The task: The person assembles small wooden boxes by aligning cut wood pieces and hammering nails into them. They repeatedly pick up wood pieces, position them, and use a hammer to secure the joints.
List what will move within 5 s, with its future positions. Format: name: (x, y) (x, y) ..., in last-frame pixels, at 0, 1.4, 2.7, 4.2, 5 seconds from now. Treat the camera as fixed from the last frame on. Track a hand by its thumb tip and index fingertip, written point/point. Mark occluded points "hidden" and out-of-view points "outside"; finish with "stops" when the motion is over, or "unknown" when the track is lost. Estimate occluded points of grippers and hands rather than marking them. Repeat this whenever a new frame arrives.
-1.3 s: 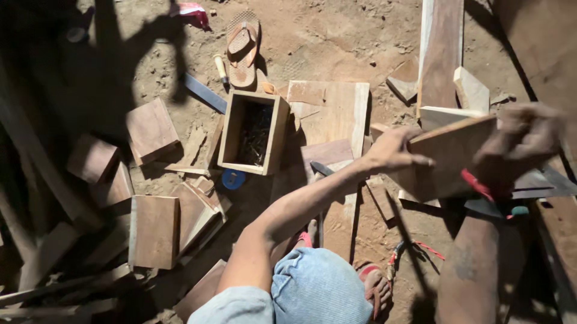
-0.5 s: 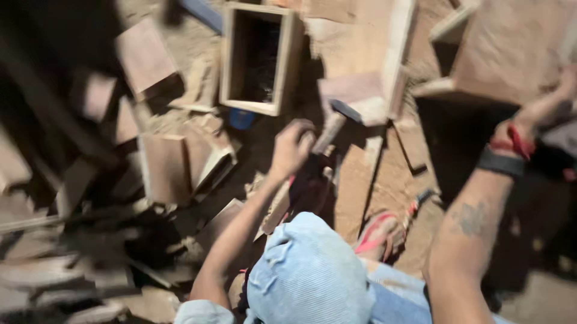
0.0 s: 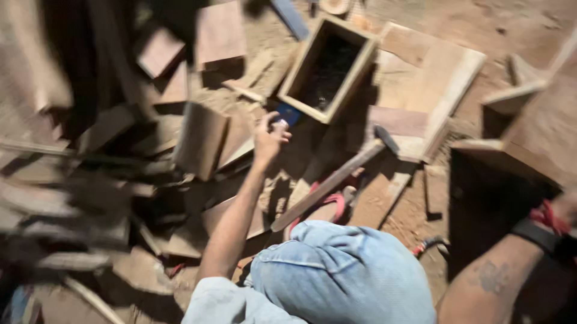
wooden-handled hammer: (338, 177) (338, 177) (354, 163) (379, 146) (462, 157)
left hand: (283, 124)/(279, 114) outside (341, 170)/(347, 150) (358, 186)/(364, 166) (417, 186)/(442, 160)

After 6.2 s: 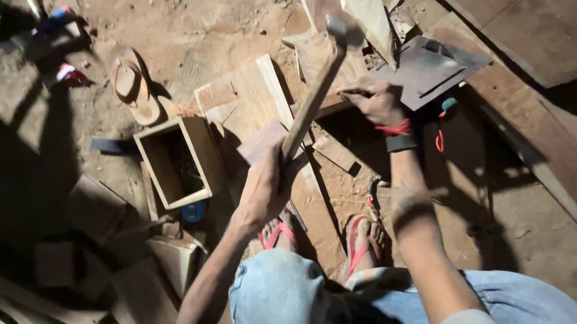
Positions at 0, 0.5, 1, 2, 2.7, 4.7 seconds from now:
wooden-handled hammer: (313, 101) (259, 81) (297, 93) (294, 121) (143, 188) (301, 139)
left hand: (292, 169)/(283, 152) (263, 167)/(253, 152) (274, 165)/(270, 154) (277, 164)/(273, 167) (195, 195)/(188, 177) (277, 182)/(283, 173)
right hand: (356, 89)/(355, 87) (344, 67)/(357, 87) (345, 66)/(358, 87) (342, 58)/(354, 64) (342, 62)/(351, 86) (337, 65)/(346, 89)

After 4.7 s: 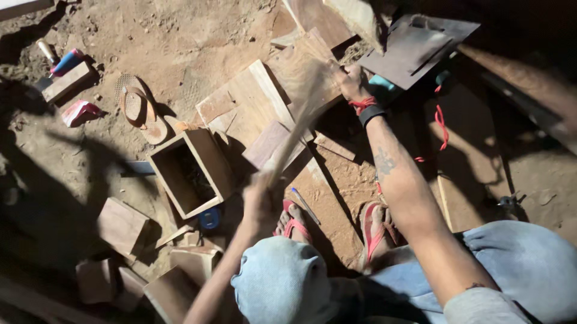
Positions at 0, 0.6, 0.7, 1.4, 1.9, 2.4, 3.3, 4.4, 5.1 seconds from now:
wooden-handled hammer: (293, 135) (295, 196) (295, 199) (289, 213) stops
partly assembled wooden box: (307, 70) (314, 68) (315, 68) (228, 45) (207, 54) stops
brown wood piece with pale edge: (171, 297) (171, 297) (171, 297) (171, 297) (171, 297) (178, 287) (217, 126) (298, 93) (310, 77)
pinkish square wood piece: (124, 227) (124, 227) (124, 227) (124, 227) (124, 227) (124, 227) (124, 227) (122, 204) (178, 98)
left hand: (278, 179)/(283, 169) (301, 229)/(296, 220) (301, 227)/(297, 220) (213, 35)/(190, 25) (182, 237)/(142, 259) (201, 290)/(161, 310) (241, 155)/(231, 144) (128, 204)/(121, 221) (165, 129)/(174, 130)
right hand: (325, 60)/(339, 80) (330, 60)/(345, 73) (333, 58)/(341, 71) (318, 48)/(319, 41) (341, 53)/(340, 61) (328, 64)/(328, 71) (255, 126)/(247, 88) (329, 99)/(323, 74) (334, 83)/(338, 60)

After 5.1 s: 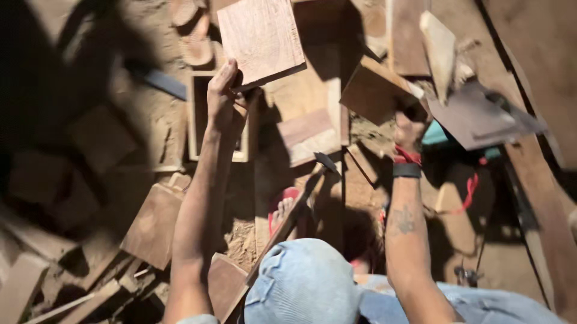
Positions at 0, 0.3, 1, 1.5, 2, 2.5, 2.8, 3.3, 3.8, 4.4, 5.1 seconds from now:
brown wood piece with pale edge: (380, 92) (389, 116) (382, 127) (385, 129) (383, 130) (386, 122) (373, 127) (381, 125) stops
pinkish square wood piece: (261, 40) (345, 52) (397, 84) (414, 87) (413, 89) (416, 80) (399, 84) stops
left hand: (232, 63)/(238, 69) (318, 78)/(319, 65) (376, 94)/(377, 88) (394, 101)/(392, 89) (394, 102)/(391, 91) (397, 93)/(394, 84) (384, 98)/(380, 90) (379, 101)/(377, 91) (376, 101)/(374, 94) (378, 102)/(372, 81) (379, 100)/(378, 86)
right hand: (395, 109)/(410, 92) (402, 121)/(409, 110) (402, 129)/(407, 113) (413, 135)/(422, 124) (401, 133)/(420, 124) (400, 129)/(411, 125) (389, 133)/(399, 135) (402, 127)/(414, 120) (403, 130)/(408, 130) (403, 135)/(408, 131) (393, 147)/(388, 138)

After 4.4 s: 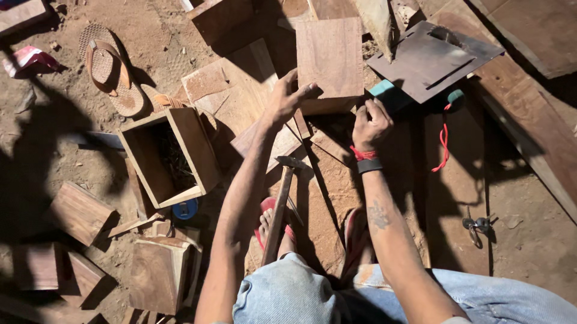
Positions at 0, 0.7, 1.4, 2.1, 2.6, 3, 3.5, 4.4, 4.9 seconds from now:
wooden-handled hammer: (279, 209) (279, 209) (279, 209) (279, 209) (279, 209) (279, 209) (279, 209) (278, 201) (275, 183)
small metal nail: hidden hidden hidden (369, 67) (353, 78) (353, 80) (354, 80) (352, 84) (350, 85)
left hand: (321, 80)/(310, 59) (319, 79)/(316, 63) (317, 79)/(312, 63) (317, 79)/(309, 61) (317, 82)/(311, 61) (316, 82)/(309, 63) (315, 84)/(308, 65) (287, 190)/(279, 164) (279, 195)/(269, 178)
right hand: (365, 101)/(368, 96) (361, 116)/(353, 108) (370, 118)/(368, 108) (374, 76)/(374, 71) (355, 79)/(357, 73) (354, 81)/(356, 75) (353, 83)/(357, 77) (350, 89)/(352, 85) (349, 87)/(351, 82)

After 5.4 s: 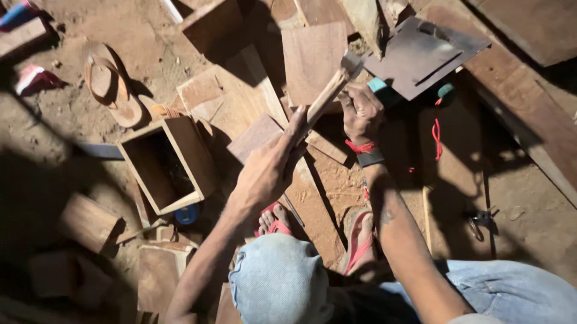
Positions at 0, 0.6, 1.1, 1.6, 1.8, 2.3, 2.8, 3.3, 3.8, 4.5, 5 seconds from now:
wooden-handled hammer: (317, 108) (270, 106) (280, 100) (282, 101) (282, 101) (281, 99) (281, 99) (281, 98) (266, 88) (303, 91) (314, 127)
left hand: (302, 152)/(300, 107) (295, 108)/(273, 92) (302, 94)/(279, 78) (305, 88)/(276, 69) (304, 90)/(277, 71) (301, 93)/(278, 76) (304, 93)/(279, 75) (304, 98)/(279, 81) (271, 112)/(263, 98) (285, 144)/(286, 142) (301, 162)/(294, 145)
right hand: (341, 92)/(344, 88) (340, 89)/(341, 83) (357, 96)/(362, 76) (353, 101)/(350, 79) (354, 101)/(351, 80) (351, 100)/(354, 95) (338, 44)/(371, 27) (321, 54)/(342, 60) (321, 59)/(336, 66) (317, 61)/(338, 66) (316, 63)/(329, 55)

